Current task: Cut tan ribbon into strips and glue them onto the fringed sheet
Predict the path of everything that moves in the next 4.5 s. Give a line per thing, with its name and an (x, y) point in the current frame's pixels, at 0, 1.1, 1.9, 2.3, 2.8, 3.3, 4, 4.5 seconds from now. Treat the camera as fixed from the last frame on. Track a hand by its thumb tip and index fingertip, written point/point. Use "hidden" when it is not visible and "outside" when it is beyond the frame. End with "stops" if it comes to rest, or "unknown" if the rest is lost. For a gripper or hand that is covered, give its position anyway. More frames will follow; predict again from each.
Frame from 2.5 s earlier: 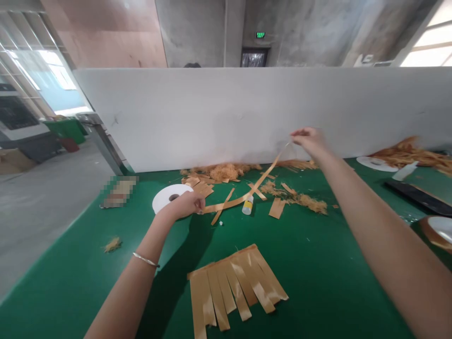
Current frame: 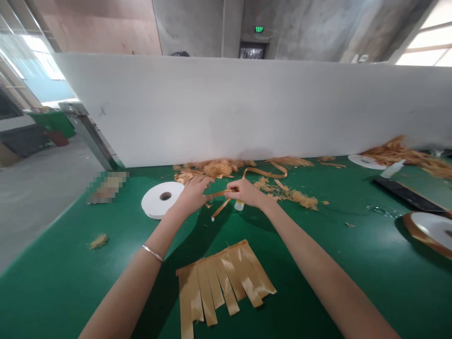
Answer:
long tan ribbon: (254, 170) (256, 166) (244, 182) (248, 181) (247, 182) (248, 181) (228, 177) (225, 184)
left hand: (212, 194)/(214, 187) (177, 189)/(168, 185) (209, 193)/(210, 193) (208, 200)/(210, 197) (211, 200)/(217, 188) (201, 197)/(207, 187) (191, 196)/(193, 191) (205, 197)/(205, 182)
right hand: (224, 193)/(237, 196) (310, 146)/(313, 147) (256, 171)/(258, 150) (218, 207)/(211, 180) (213, 217)/(203, 187) (223, 206)/(210, 182) (244, 188)/(235, 168) (241, 189)/(232, 172)

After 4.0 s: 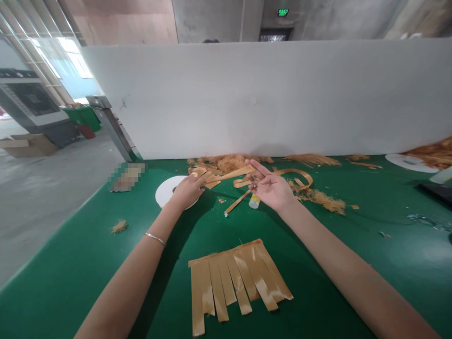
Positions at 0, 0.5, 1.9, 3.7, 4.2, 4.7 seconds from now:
long tan ribbon: (244, 171) (239, 178) (260, 175) (274, 174) (269, 175) (267, 176)
left hand: (204, 189)/(206, 184) (218, 191)/(219, 176) (209, 179)/(209, 176) (222, 190)/(225, 184) (224, 192)/(228, 185) (229, 197)/(232, 190)
right hand: (261, 184)/(252, 162) (258, 185)/(248, 166) (295, 155)/(295, 155) (451, 182)/outside (420, 185)/(434, 201) unknown

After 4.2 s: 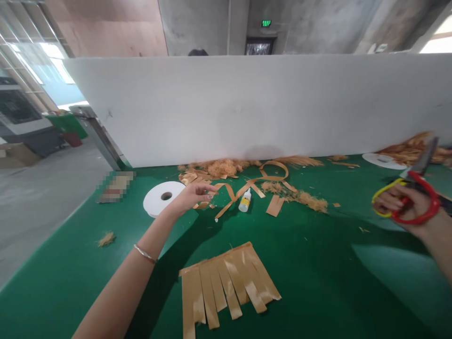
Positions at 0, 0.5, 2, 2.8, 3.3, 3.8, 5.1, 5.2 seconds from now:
white ribbon spool: (166, 198) (166, 198) (166, 198) (166, 198) (166, 198) (162, 188) (159, 183) (159, 183)
long tan ribbon: (256, 180) (254, 181) (250, 183) (259, 179) (258, 178) (245, 173) (222, 181) (220, 184)
red and yellow scissors: (413, 184) hidden (248, 237) (313, 231) stops
left hand: (213, 199)/(218, 191) (218, 203)/(221, 196) (215, 208)/(220, 195) (203, 213)/(212, 205) (192, 214)/(199, 200) (179, 194)/(174, 186) (223, 197)/(222, 196) (223, 191)/(223, 193)

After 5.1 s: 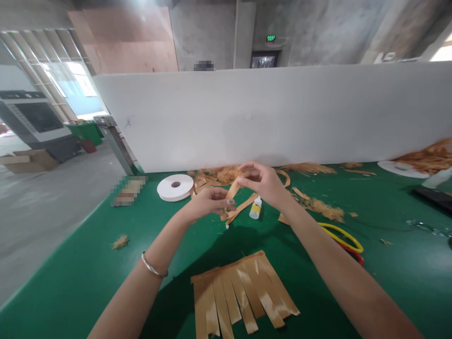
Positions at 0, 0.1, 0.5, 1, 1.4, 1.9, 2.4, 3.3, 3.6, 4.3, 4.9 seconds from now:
long tan ribbon: (235, 186) (233, 189) (236, 194) (238, 203) (238, 205) (238, 205) (238, 205) (235, 185) (237, 183) (238, 184) (238, 206)
left hand: (237, 202)/(235, 201) (237, 196)/(236, 198) (239, 195)/(232, 207) (238, 194)/(232, 206) (239, 193)/(238, 200) (240, 195)/(240, 203) (242, 196)/(241, 205) (243, 191)/(236, 202) (239, 187)/(240, 197) (240, 189)/(236, 199) (235, 183)/(235, 194)
right hand: (239, 180)/(239, 173) (235, 183)/(234, 176) (238, 190)/(237, 196) (242, 189)/(241, 193) (243, 189)/(245, 195) (241, 192)/(243, 198) (242, 192)/(244, 197) (251, 181)/(252, 186) (254, 181)/(254, 186) (259, 174)/(261, 180) (246, 169)/(240, 170)

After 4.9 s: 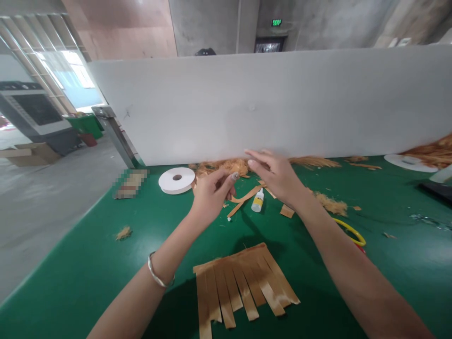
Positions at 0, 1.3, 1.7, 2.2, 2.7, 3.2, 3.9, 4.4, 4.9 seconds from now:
long tan ribbon: (239, 199) (242, 202) (241, 203) (241, 213) (239, 213) (234, 213) (234, 215) (233, 216) (209, 174)
red and yellow scissors: (345, 231) (324, 226) (331, 216) (286, 201) (284, 205) (284, 207) (286, 210) (287, 210) (331, 199)
left hand: (238, 175)/(237, 186) (237, 179)/(234, 187) (239, 182)/(237, 188) (250, 190)/(249, 196) (251, 194)/(253, 198) (250, 194)/(250, 201) (250, 196)/(250, 205) (250, 198)/(250, 206) (161, 144)/(164, 146)
right hand: (249, 161)/(242, 162) (329, 225)/(329, 219) (326, 224)/(335, 223) (274, 209)/(293, 206) (284, 206)/(298, 214) (281, 208)/(297, 215) (283, 208)/(299, 217) (285, 208)/(299, 218) (330, 199)/(335, 204)

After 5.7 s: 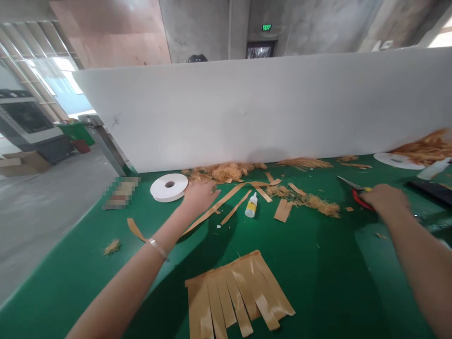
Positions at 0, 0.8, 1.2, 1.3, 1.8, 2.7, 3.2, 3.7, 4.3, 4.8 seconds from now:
long tan ribbon: (212, 211) (168, 241) (234, 190) (235, 187) (227, 196) (199, 208) stops
red and yellow scissors: (361, 193) (368, 200) stops
small glue bottle with yellow label: (251, 206) (251, 206) (251, 206) (251, 206) (251, 206) (255, 208) (328, 202) (325, 212) stops
left hand: (218, 190)/(215, 191) (242, 183)/(243, 186) (228, 185)/(230, 181) (233, 186)/(232, 177) (226, 200)/(219, 211) (227, 220)/(224, 229) (226, 221)/(223, 228) (226, 222)/(224, 228) (235, 237)/(235, 238) (238, 236)/(231, 244)
right hand: (358, 195)/(376, 194) (254, 189)/(257, 180) (257, 183)/(258, 182) (254, 182)/(254, 183) (248, 193)/(247, 197) (249, 203)/(250, 205) (318, 206)/(325, 197) unknown

